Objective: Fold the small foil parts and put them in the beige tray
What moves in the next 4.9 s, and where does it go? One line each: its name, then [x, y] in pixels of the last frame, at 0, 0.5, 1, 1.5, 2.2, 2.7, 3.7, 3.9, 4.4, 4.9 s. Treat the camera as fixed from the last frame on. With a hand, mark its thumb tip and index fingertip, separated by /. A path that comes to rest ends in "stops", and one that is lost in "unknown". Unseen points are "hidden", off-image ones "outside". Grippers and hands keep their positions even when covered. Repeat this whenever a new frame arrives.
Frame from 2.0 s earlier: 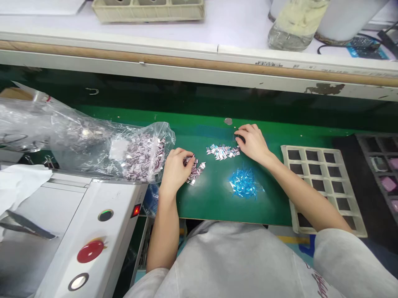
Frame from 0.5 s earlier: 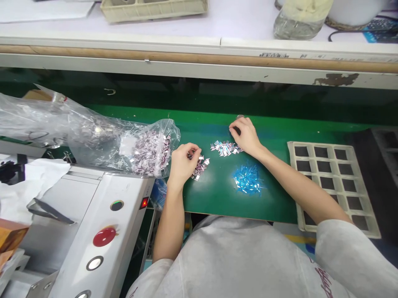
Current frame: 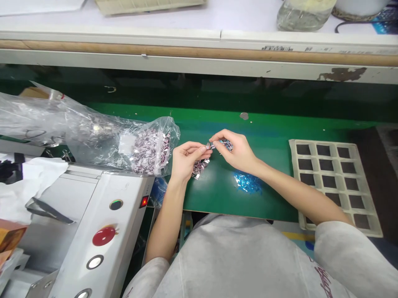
small silver foil piece: [208, 147] [210, 147] [211, 149] [217, 143] hidden hidden hidden hidden hidden hidden
small silver foil piece: hidden hidden hidden hidden [206, 147] [206, 146] [210, 147] [211, 149] [220, 143] hidden
left hand: [209, 147]/[204, 147] [210, 148]/[205, 147] [211, 149]/[209, 148] [209, 158]/[210, 159] [207, 147]/[205, 146] [209, 149]/[204, 148] [212, 151]/[208, 150] [214, 152]/[210, 151] [208, 162]/[207, 159] [208, 159]/[207, 160]
right hand: [214, 142]/[212, 145] [214, 144]/[212, 149] [213, 147]/[208, 144] [220, 145]/[218, 143] [226, 127]/[224, 125] [228, 125]/[224, 126] [212, 144]/[211, 149] [212, 147]/[207, 143] [222, 143]/[218, 140] [227, 129]/[224, 128]

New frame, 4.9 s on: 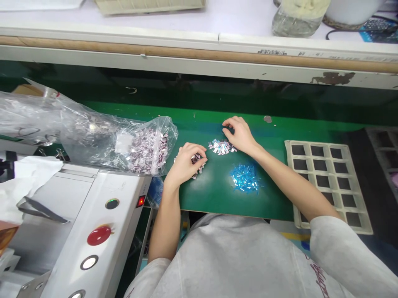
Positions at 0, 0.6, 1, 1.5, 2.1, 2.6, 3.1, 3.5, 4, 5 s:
small silver foil piece: hidden [205, 148] [207, 148] [207, 150] [216, 144] hidden hidden hidden hidden hidden
left hand: [205, 158]/[205, 159] [207, 151]/[205, 150] [208, 152]/[200, 148] [210, 152]/[203, 152] [205, 156]/[203, 152] [199, 154]/[197, 152] [196, 147]/[198, 150] [203, 145]/[200, 147] [206, 146]/[202, 148] [207, 147]/[204, 147]
right hand: [225, 129]/[222, 128] [224, 126]/[221, 126] [212, 142]/[210, 144] [210, 147]/[208, 150] [219, 146]/[213, 142] [222, 135]/[220, 133] [226, 127]/[223, 125] [223, 126]/[220, 125] [224, 125]/[220, 126] [207, 145]/[207, 148]

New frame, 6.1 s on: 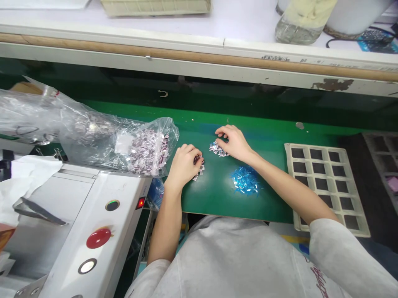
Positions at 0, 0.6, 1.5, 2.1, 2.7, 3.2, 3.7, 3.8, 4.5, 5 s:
small silver foil piece: hidden [204, 149] [206, 148] [208, 149] [215, 146] hidden hidden hidden hidden hidden
left hand: [201, 158]/[202, 159] [202, 152]/[206, 152] [204, 151]/[202, 151] [206, 152]/[205, 153] [199, 154]/[198, 152] [196, 151]/[198, 153] [193, 150]/[194, 152] [193, 150]/[194, 151] [189, 148]/[192, 148] [200, 146]/[198, 146]
right hand: [219, 140]/[215, 137] [220, 128]/[218, 125] [209, 145]/[207, 148] [210, 145]/[205, 144] [218, 147]/[215, 143] [222, 129]/[220, 129] [221, 128]/[217, 127] stops

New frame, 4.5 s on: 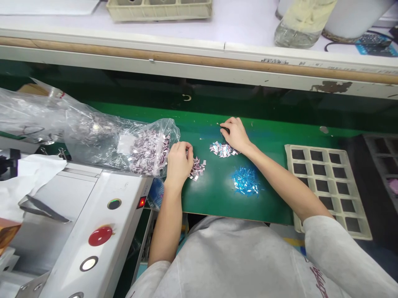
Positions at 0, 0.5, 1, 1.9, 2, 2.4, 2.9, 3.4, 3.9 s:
small silver foil piece: hidden [200, 146] [205, 148] [209, 150] [209, 150] [215, 146] hidden hidden hidden
left hand: [190, 148]/[192, 149] [200, 147]/[199, 147] [206, 150]/[204, 149] [209, 153]/[209, 152] [208, 153]/[208, 151] [192, 150]/[192, 145] [188, 148]/[192, 149] [186, 145]/[194, 143] [195, 147]/[198, 144]
right hand: [222, 129]/[218, 127] [222, 128]/[217, 128] [219, 138]/[216, 140] [210, 149]/[203, 144] [211, 149]/[203, 145] [218, 147]/[213, 141] [221, 135]/[218, 132] [220, 130]/[217, 128] [221, 128]/[219, 131]

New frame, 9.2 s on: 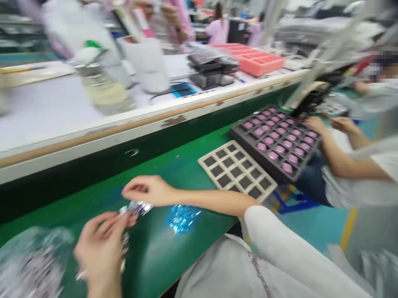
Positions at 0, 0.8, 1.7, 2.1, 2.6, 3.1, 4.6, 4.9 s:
small silver foil piece: hidden [118, 211] [126, 206] hidden hidden hidden hidden hidden
small silver foil piece: hidden hidden hidden hidden hidden [157, 190] [153, 193] [147, 196]
right hand: [122, 201]/[124, 198] [121, 207]/[121, 212] [132, 207]/[125, 206] [143, 191]/[140, 192] [164, 182]/[160, 183] [157, 192]/[154, 194] [158, 193]/[159, 196] [165, 191]/[170, 194]

